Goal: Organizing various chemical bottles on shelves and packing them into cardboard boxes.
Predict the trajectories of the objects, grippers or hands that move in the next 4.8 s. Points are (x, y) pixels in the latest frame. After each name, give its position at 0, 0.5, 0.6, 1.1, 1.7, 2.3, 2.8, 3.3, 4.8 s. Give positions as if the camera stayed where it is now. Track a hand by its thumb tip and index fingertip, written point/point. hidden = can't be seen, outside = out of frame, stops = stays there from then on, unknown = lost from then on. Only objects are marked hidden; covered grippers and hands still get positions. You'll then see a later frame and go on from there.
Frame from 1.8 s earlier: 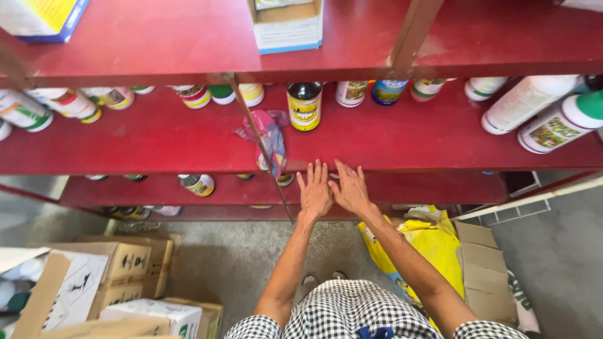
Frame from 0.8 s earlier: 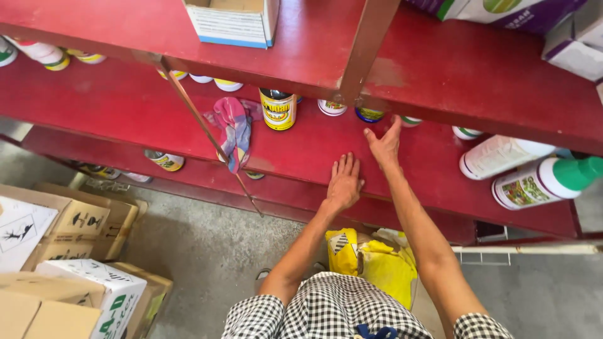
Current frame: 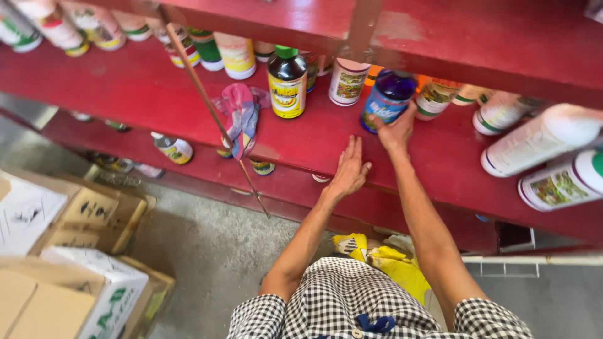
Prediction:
dark blue Bridge bottle with grey cap: (388, 100) (357, 114) (353, 109) (347, 92) (346, 85) (330, 77) (322, 97) stops
left hand: (369, 164)/(356, 136) (338, 147)/(325, 120) (334, 143)/(321, 118) (331, 126)/(317, 100) (331, 121)/(310, 94) (315, 110)/(297, 93) (290, 107)/(269, 90) (291, 114)/(275, 91) (193, 214)/(173, 198)
right hand: (371, 116)/(407, 97) (345, 140)/(374, 118) (340, 137)/(370, 115) (347, 120)/(363, 95) (372, 83)/(357, 76) (361, 76)/(350, 72) (323, 125)/(343, 107) (305, 147)/(323, 125) (191, 219)/(185, 193)

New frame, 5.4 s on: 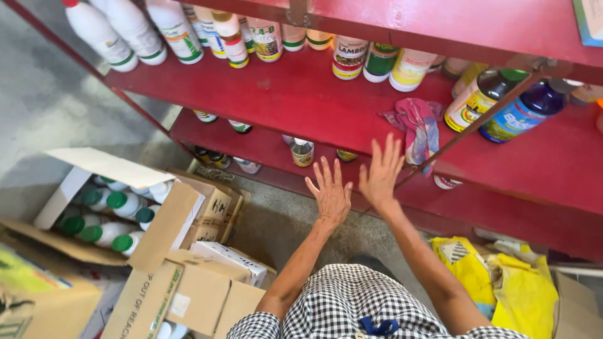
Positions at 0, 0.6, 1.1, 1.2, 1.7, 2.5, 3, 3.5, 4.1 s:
pink and blue cloth: (416, 127) (387, 118) (328, 101) (332, 99) (302, 89) stops
left hand: (350, 184)/(334, 161) (355, 163)/(341, 140) (346, 137)/(339, 113) (341, 132)/(336, 110) (323, 124)/(311, 105) (390, 230)/(387, 207) (390, 241)/(389, 218) (389, 231)/(384, 207) (390, 149)/(383, 128)
right hand: (363, 166)/(376, 140) (372, 120)/(385, 111) (338, 87)/(339, 84) (342, 89)/(340, 85) (372, 133)/(383, 119) (394, 226)/(409, 204) (396, 240)/(408, 218) (391, 229)/(403, 207) (402, 151)/(421, 136)

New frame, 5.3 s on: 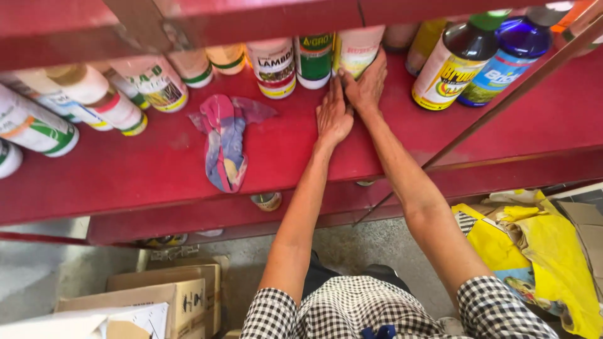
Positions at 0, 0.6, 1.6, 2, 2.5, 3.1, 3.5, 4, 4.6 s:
dark blue Bridge bottle with grey cap: (505, 61) (505, 61) (505, 61) (505, 61) (505, 61) (517, 60) (591, 53) (590, 220) (440, 196)
pale bottle with pink and yellow label: (358, 51) (385, 43) (386, 66) stops
left hand: (351, 105)/(333, 75) (369, 83)/(355, 64) (390, 81)/(370, 49) (395, 140)/(380, 115) (419, 202)/(406, 165) (501, 143)/(502, 138) (529, 133)/(523, 126) (564, 211)/(577, 202) (430, 203)/(445, 199)
right hand: (341, 72)/(380, 43) (374, 82)/(385, 66) (384, 111)/(397, 87) (449, 199)/(440, 185) (525, 125)/(556, 102) (549, 12)/outside outside outside (464, 204)/(481, 182)

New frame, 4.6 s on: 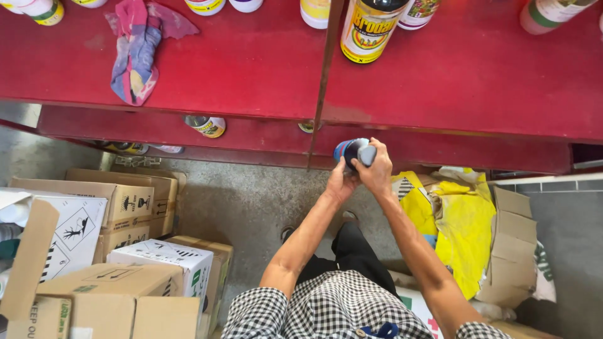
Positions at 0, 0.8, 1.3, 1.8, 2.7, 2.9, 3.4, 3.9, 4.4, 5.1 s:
dark blue Bridge bottle with grey cap: (353, 153) (339, 132) stops
yellow-label dark bottle with green cap: (371, 30) (371, 30) (371, 30) (371, 30) (390, 71) (403, 118) (324, 209) (272, 144) (272, 124) (268, 127)
left hand: (342, 157)/(358, 157) (352, 145)/(347, 140) (345, 159)/(349, 147) (354, 111)/(350, 100) (360, 83)/(372, 77) (364, 125)/(374, 107) (299, 213)/(310, 206) (258, 156)/(263, 150) (263, 135)/(263, 126) (227, 202)/(223, 193)
right hand: (352, 159)/(372, 141) (352, 145)/(368, 127) (362, 163)/(363, 149) (378, 106)/(391, 84) (377, 86)/(416, 67) (383, 151)/(429, 146) (304, 232)/(327, 223) (250, 149)/(265, 134) (256, 122)/(269, 106) (225, 207)/(226, 186)

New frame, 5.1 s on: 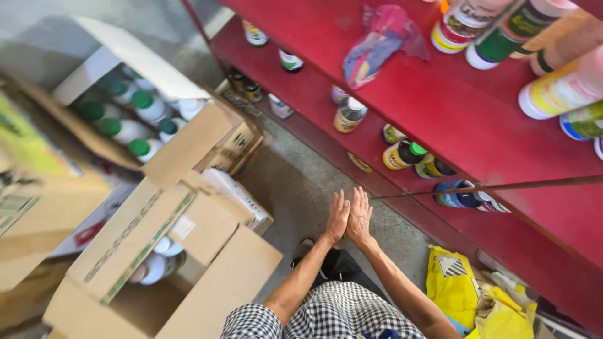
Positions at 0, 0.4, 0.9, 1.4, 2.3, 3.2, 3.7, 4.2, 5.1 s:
cardboard box printed Keep Out of Reach of Children: (170, 268) (170, 268) (170, 268) (173, 257) (169, 258) (190, 248) (180, 252) (199, 241) (200, 244)
left hand: (348, 201)/(341, 190) (274, 218)/(288, 198) (211, 250)/(201, 220) (177, 267)/(164, 267) (181, 253)/(171, 247) (215, 267)/(196, 259) (213, 263)/(202, 256) (189, 259)/(186, 252) (109, 271)/(122, 265)
right hand: (345, 204)/(357, 188) (267, 249)/(259, 224) (223, 215)/(209, 208) (168, 283)/(166, 265) (208, 245)/(203, 234) (229, 200)/(236, 201) (207, 231)/(223, 210) (222, 223)/(228, 217) (191, 248)/(186, 228)

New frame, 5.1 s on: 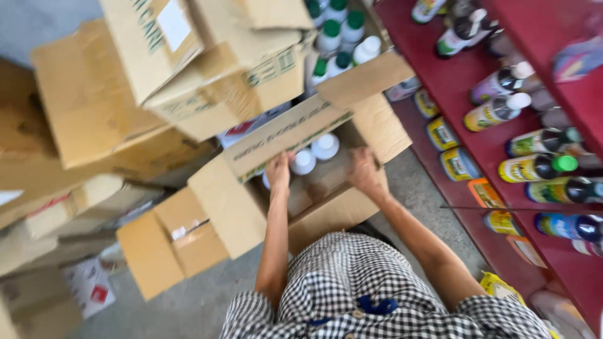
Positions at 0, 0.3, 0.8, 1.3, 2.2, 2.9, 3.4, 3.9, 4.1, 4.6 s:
cardboard box printed Keep Out of Reach of Children: (301, 174) (299, 177) (290, 189) (297, 192) (291, 158) stops
white Lambda bottle with white cap: (325, 147) (325, 147) (318, 154) (339, 166) (452, 188) outside outside outside outside outside
left hand: (284, 153)/(292, 154) (299, 165)/(301, 161) (287, 163)/(287, 157) (293, 170)/(295, 164) (409, 164)/(431, 166) (539, 174)/(546, 187) outside outside outside outside
right hand: (347, 168)/(354, 150) (326, 164)/(333, 137) (316, 161)/(322, 140) (337, 170)/(341, 153) (456, 213)/(502, 168) (591, 213)/outside outside outside outside outside

